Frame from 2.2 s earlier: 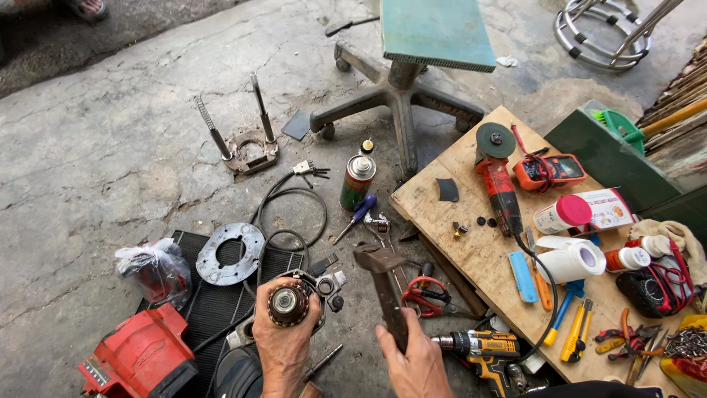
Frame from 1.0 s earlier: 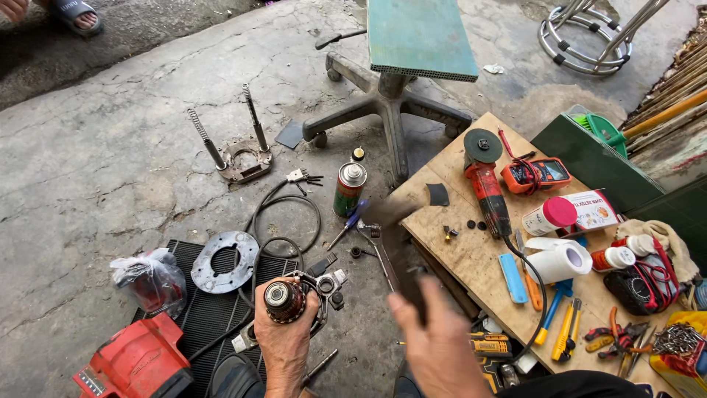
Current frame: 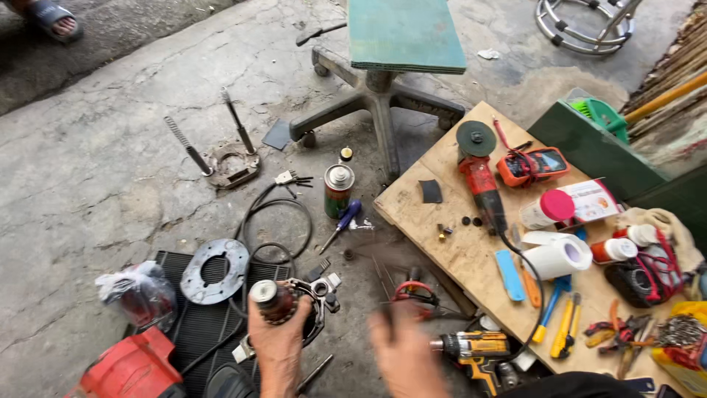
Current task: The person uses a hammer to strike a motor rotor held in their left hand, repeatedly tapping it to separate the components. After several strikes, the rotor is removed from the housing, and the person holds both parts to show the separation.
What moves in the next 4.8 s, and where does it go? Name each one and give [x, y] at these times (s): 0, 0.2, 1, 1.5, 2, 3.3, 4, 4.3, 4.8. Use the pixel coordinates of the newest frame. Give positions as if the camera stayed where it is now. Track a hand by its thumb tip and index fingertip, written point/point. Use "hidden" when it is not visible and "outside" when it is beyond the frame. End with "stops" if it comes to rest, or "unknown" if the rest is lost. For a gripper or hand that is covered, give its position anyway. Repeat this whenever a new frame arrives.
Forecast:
hammer with dark handle: [384, 290] [372, 315] [389, 299] [382, 319] [393, 346] [393, 346] [393, 346] [378, 315] [383, 261]
motor rotor with metal end housing: [281, 306] [271, 308] [271, 317] [260, 340] [266, 351] [266, 339] [281, 328] [271, 328] [270, 320]
left hand: [312, 307]/[289, 295] [300, 315]/[279, 303] [284, 315]/[263, 308] [265, 332]/[249, 320] [281, 350]/[262, 325] [252, 330]/[272, 319] [309, 338]/[295, 315] [298, 329]/[281, 313] [300, 323]/[280, 307]
right hand: [417, 338]/[415, 357] [371, 346]/[385, 350] [384, 332]/[400, 325] [382, 338]/[389, 323] [352, 330]/[318, 317] [305, 346]/[314, 307] [345, 290]/[348, 353] [372, 336]/[383, 311] [385, 295]/[380, 298]

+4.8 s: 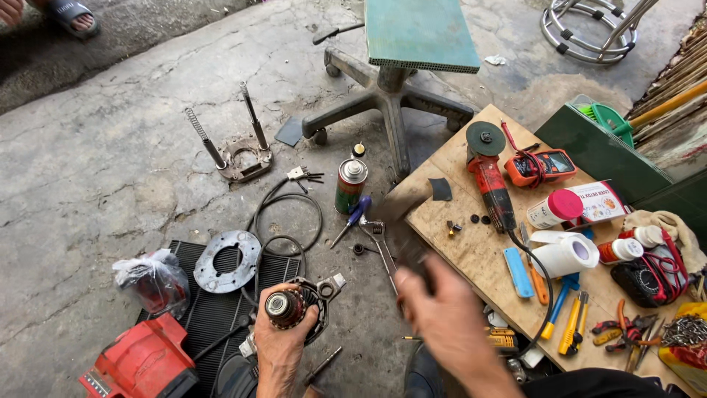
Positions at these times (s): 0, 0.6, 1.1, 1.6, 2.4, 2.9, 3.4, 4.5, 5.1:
hammer with dark handle: [407, 250] [402, 293] [388, 319] [382, 321] [394, 321] [333, 292] [400, 292] [404, 299] [383, 314]
motor rotor with metal end housing: [288, 308] [284, 316] [297, 323] [280, 327] [297, 315] [327, 351] [276, 307] [284, 304] [279, 309]
left hand: [317, 313]/[298, 296] [310, 316]/[290, 300] [319, 330]/[309, 308] [275, 308]/[269, 312] [300, 344]/[290, 289] [372, 379]/[358, 314] [304, 301]/[280, 292] [305, 294]/[277, 288] [301, 304]/[278, 301]
right hand: [406, 284]/[401, 288] [396, 313]/[406, 303] [381, 342]/[393, 344] [370, 333]/[376, 348] [375, 300]/[363, 310] [346, 338]/[340, 321] [390, 328]/[392, 325] [401, 327]/[406, 329] [379, 339]/[390, 340]

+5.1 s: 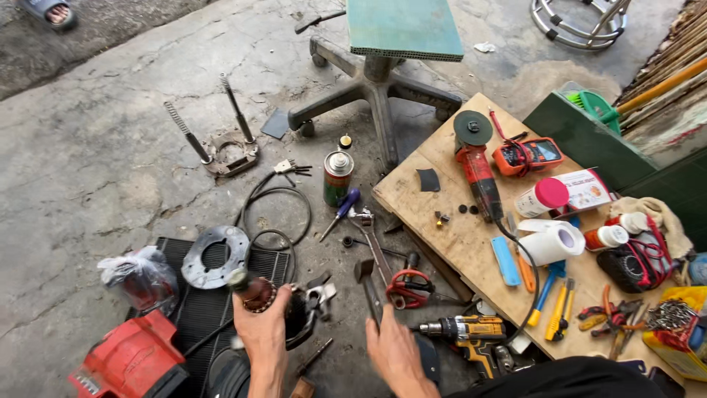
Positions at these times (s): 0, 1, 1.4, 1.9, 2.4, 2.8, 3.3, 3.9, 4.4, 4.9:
hammer with dark handle: [373, 304] [391, 313] [391, 313] [391, 313] [391, 313] [380, 299] [370, 286] [368, 287] [373, 289] [384, 317]
motor rotor with metal end housing: [268, 301] [294, 318] [300, 318] [287, 312] [303, 335] [264, 317] [269, 304] [282, 304] [285, 297] [291, 315]
left hand: [290, 296]/[267, 294] [259, 306]/[287, 311] [275, 302]/[299, 301] [282, 302]/[266, 299] [335, 360]/[327, 303] [286, 308]/[269, 301] [294, 300]/[277, 292] [307, 297]/[282, 292] [308, 296]/[289, 296] [317, 297]/[304, 293]
right hand: [369, 328]/[380, 329] [326, 352]/[336, 322] [322, 351]/[327, 327] [329, 309]/[322, 294] [318, 275]/[290, 318] [370, 309]/[385, 296] [367, 309]/[372, 312] [365, 320]/[371, 315] [368, 320]/[378, 317] [377, 337]/[390, 337]

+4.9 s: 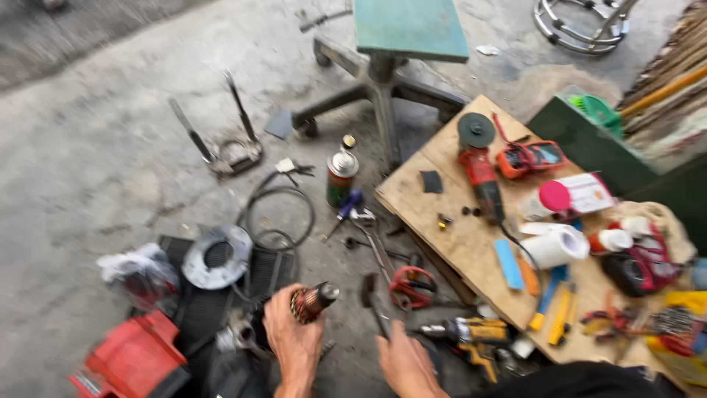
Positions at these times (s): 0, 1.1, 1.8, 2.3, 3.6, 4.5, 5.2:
hammer with dark handle: [379, 316] [390, 304] [390, 304] [384, 297] [394, 304] [374, 298] [410, 336]
motor rotor with metal end housing: [285, 315] [290, 317] [330, 343] [290, 316] [272, 303] [274, 313] [287, 322]
left hand: [312, 297]/[298, 293] [290, 305]/[277, 301] [356, 369]/[349, 321] [312, 321]/[295, 303] [305, 309]/[280, 284] [285, 298]/[262, 296] [253, 305]/[265, 316]
right hand: [372, 336]/[385, 336] [345, 305]/[317, 306] [338, 323]/[320, 299] [377, 311]/[384, 290] [392, 329]/[403, 332] [376, 323]/[388, 324] [354, 325]/[351, 305]

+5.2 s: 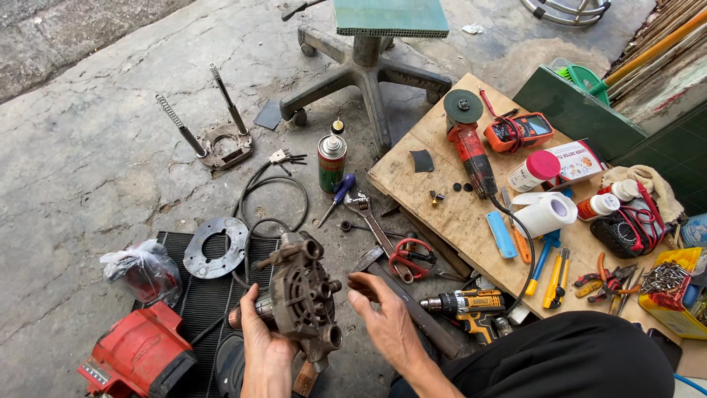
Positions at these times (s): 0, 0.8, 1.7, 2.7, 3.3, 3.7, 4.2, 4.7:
hammer with dark handle: [409, 306] [409, 306] [409, 306] [492, 250] [408, 228] [371, 293] [383, 259] [362, 300]
motor rotor with metal end housing: [291, 304] [288, 301] [293, 282] [283, 273] [272, 272] [284, 281] [287, 283] [277, 292]
left hand: [256, 289]/[269, 300] [252, 293]/[279, 294] [323, 283]/[308, 258] [306, 265]/[284, 261] [292, 263]/[269, 261] [296, 272]/[275, 271] [304, 272]/[283, 270] [308, 285]/[296, 274]
right hand: [353, 299]/[350, 282] [311, 318]/[327, 283] [338, 286]/[338, 313] [414, 249]/[420, 253] [387, 256]/[391, 246] [366, 312]/[377, 314] [383, 282]/[384, 281] [363, 321]/[375, 322]

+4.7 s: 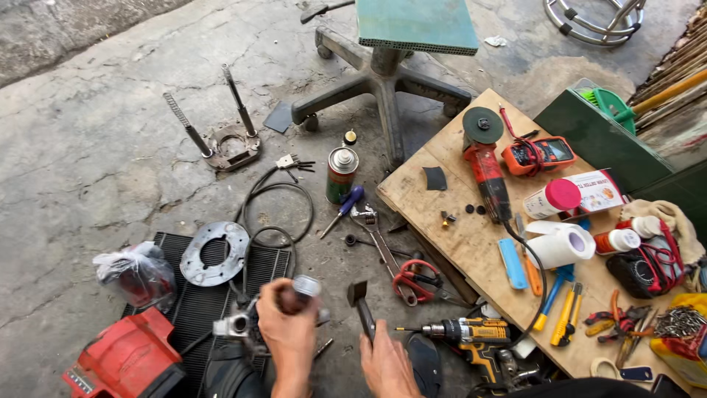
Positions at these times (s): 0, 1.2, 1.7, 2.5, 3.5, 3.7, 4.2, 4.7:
hammer with dark handle: [367, 321] [373, 285] [392, 297] [401, 282] [370, 323] [390, 302] [399, 336] [399, 336]
motor rotor with metal end housing: [281, 310] [300, 323] [282, 307] [287, 299] [295, 302] [287, 304] [289, 320] [297, 323]
left hand: [313, 304]/[301, 292] [330, 338]/[312, 290] [302, 300]/[281, 294] [309, 290]/[286, 287] [318, 302]/[296, 290] [298, 291]/[275, 296] [286, 296]/[268, 302] [283, 302]/[282, 302]
right hand: [367, 344]/[379, 344] [328, 278]/[286, 294] [387, 316]/[394, 306] [383, 320]/[393, 312] [368, 348]/[381, 351] [382, 326]/[394, 331] [339, 381]/[342, 318] [344, 381]/[332, 314]

